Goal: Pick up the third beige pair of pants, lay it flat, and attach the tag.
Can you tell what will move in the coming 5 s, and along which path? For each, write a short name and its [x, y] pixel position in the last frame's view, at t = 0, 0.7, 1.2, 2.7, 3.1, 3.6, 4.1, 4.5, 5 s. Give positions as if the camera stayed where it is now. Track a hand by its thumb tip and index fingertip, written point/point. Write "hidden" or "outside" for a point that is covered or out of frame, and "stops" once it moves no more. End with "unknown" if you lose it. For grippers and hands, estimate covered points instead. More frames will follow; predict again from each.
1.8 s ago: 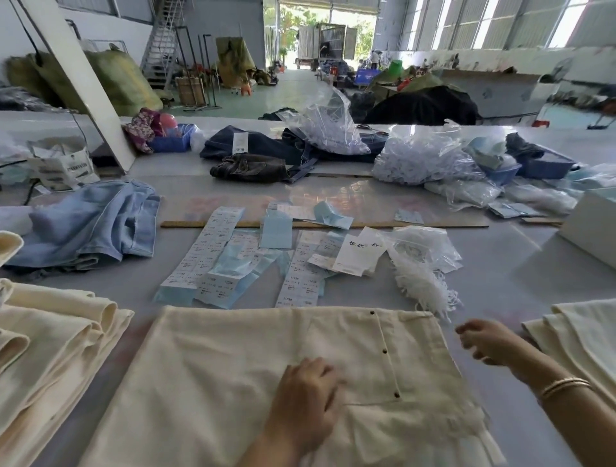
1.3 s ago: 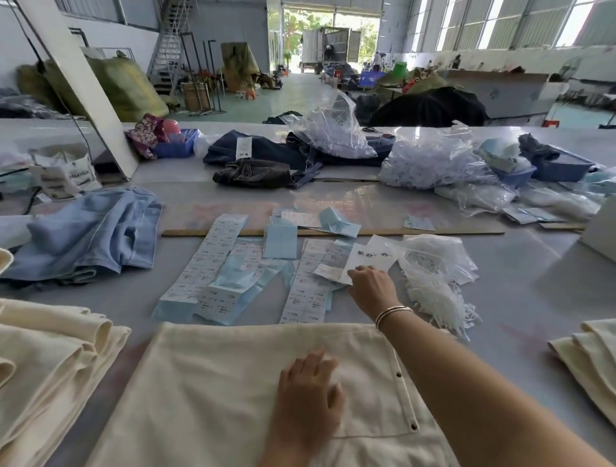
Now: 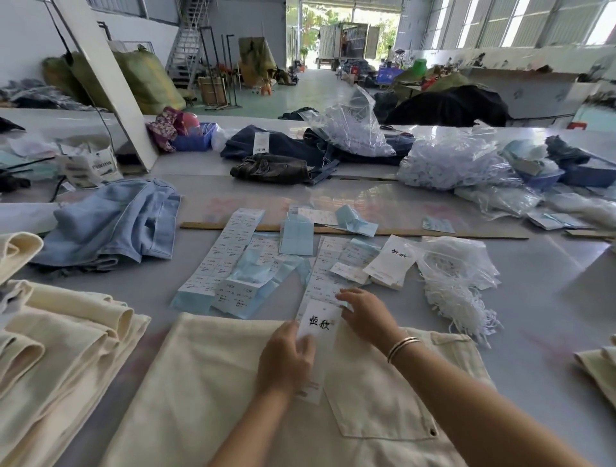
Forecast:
white paper hang tag: [316, 349] [319, 356] [316, 351] [336, 381] [356, 382] stops
small white sticker label: hidden [328, 309] [383, 275] [336, 388] hidden hidden hidden hidden hidden
left hand: [308, 336]/[306, 337] [315, 346]/[313, 318] [309, 336]/[304, 325] [342, 354]/[336, 353] [354, 381]/[346, 348] [354, 381]/[353, 357] [354, 384]/[352, 359] [356, 380]/[353, 359] [357, 384]/[354, 361]
right hand: [341, 306]/[335, 295] [329, 304]/[327, 308] [397, 271]/[393, 273] [348, 432]/[341, 413] [438, 299]/[434, 291] [439, 266]/[438, 277] [464, 287]/[458, 285] [465, 278]/[463, 277] [454, 290]/[470, 281]

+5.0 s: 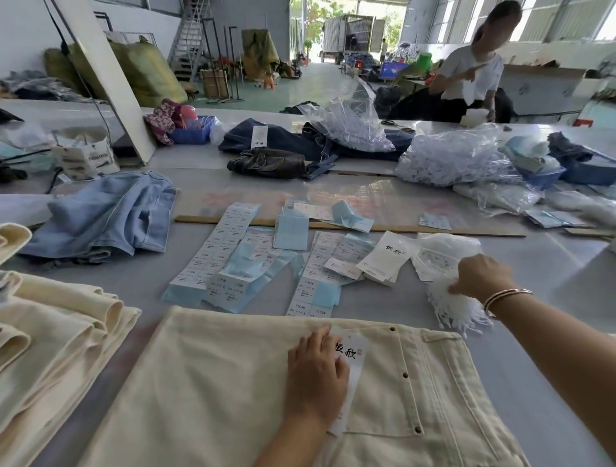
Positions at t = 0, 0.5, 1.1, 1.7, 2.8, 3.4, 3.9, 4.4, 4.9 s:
white paper hang tag: [346, 379] [346, 379] [333, 373] [323, 367] [294, 362] [321, 356] [322, 364] [323, 366] [326, 382]
bundle of white tag strings: [457, 303] [451, 302] [443, 299] [432, 300] [426, 305] stops
white tag string: hidden hidden hidden [427, 284] [350, 325] [343, 342] [340, 351] [337, 350] [350, 367]
left hand: [345, 380]/[343, 356] [346, 379]/[345, 356] [337, 327]/[341, 331] [442, 326]/[434, 282] [330, 373]/[330, 337] [304, 345]/[316, 342] [325, 354]/[340, 341] [325, 366]/[339, 352] [342, 358]/[342, 364]
right hand: [446, 286]/[463, 278] [451, 281]/[456, 283] [446, 275]/[441, 289] [430, 282]/[437, 299] [355, 324]/[344, 313] [345, 347]/[344, 353] [342, 361]/[340, 362] [341, 364]/[334, 358] [364, 347]/[363, 333]

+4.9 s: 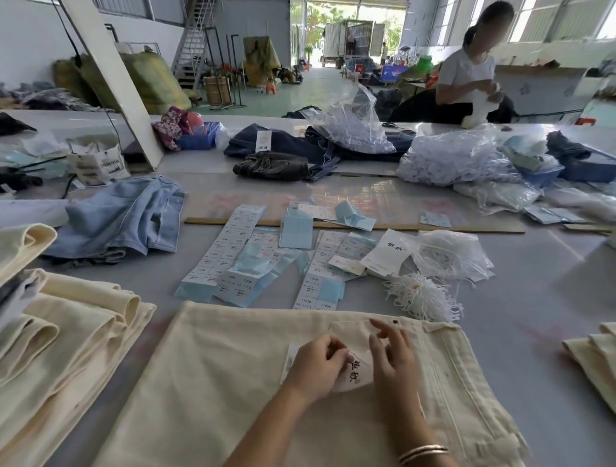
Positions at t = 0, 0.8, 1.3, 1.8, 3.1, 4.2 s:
white paper hang tag: [332, 371] [432, 403] [427, 403] [428, 408] [432, 356] [383, 368]
white tag string: [354, 354] [421, 341] [437, 335] [424, 336] [420, 296] [399, 305]
left hand: [347, 346]/[347, 352] [400, 325]/[402, 322] [428, 313]/[422, 317] [418, 325]/[417, 326] [405, 291]/[407, 286] [387, 312]/[399, 303]
right hand: [367, 335]/[366, 322] [437, 334]/[433, 335] [435, 333]/[434, 344] [421, 329]/[417, 330] [435, 318]/[433, 296] [411, 306]/[396, 291]

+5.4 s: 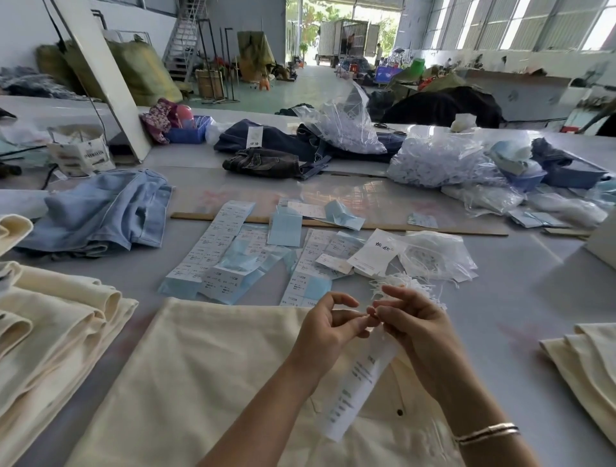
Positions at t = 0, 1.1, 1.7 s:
right hand: [379, 312]/[379, 290] [370, 315]/[373, 303] [370, 317]/[374, 303]

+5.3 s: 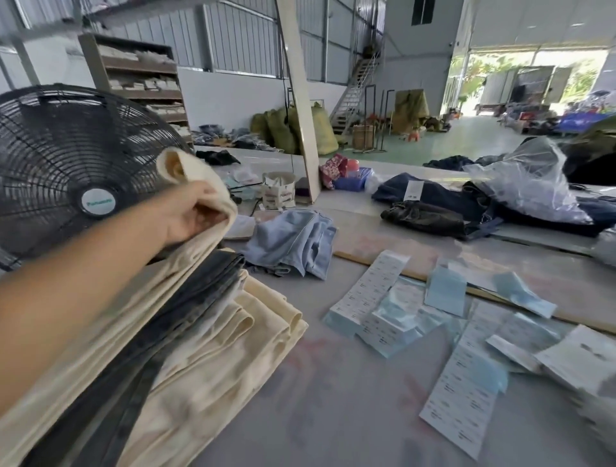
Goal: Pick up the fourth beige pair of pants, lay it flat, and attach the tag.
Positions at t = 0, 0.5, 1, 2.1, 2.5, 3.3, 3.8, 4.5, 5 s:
beige pants: [125, 313] [367, 222] [448, 424] [397, 446] [386, 446] [385, 448] [388, 450] [389, 453] [391, 454]
left hand: [218, 193]/[222, 198] [335, 94]/[353, 92] [319, 267]/[331, 266] [477, 424]/[504, 436] [439, 421]/[461, 437] [465, 449]/[473, 449] [449, 450]/[469, 453] [439, 458]/[459, 461] [499, 439]/outside

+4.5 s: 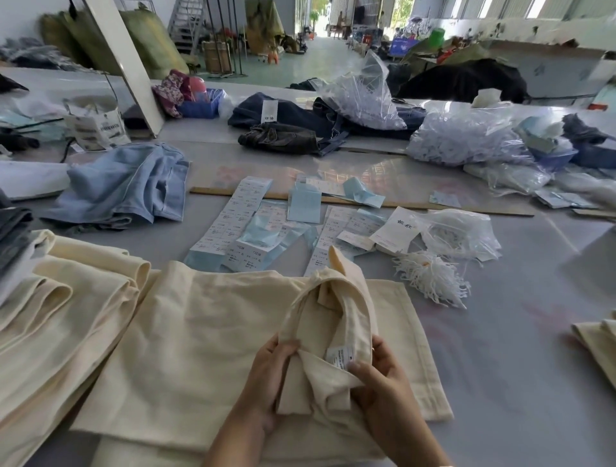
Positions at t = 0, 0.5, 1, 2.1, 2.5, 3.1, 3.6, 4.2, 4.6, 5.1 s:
beige pants: [265, 356] [265, 357] [297, 337] stops
white paper hang tag: [397, 230] [397, 230] [397, 230] [398, 223] [347, 233] [321, 319] [322, 317] [331, 330] stops
left hand: [300, 342]/[313, 338] [331, 309]/[369, 316] [367, 375]/[363, 350] [364, 374]/[368, 349] [313, 291]/[333, 296] [310, 303]/[313, 298] [311, 300]/[313, 291] [324, 305]/[327, 297] [333, 309]/[334, 293] [330, 307]/[328, 290]
right hand: [342, 377]/[342, 341] [422, 354]/[399, 320] [416, 253]/[413, 247] [395, 237]/[401, 246] [362, 255]/[363, 256] [349, 239]/[351, 242] [345, 234]/[345, 239] [334, 274]/[336, 276] [330, 272]/[329, 254] [334, 263]/[338, 261]

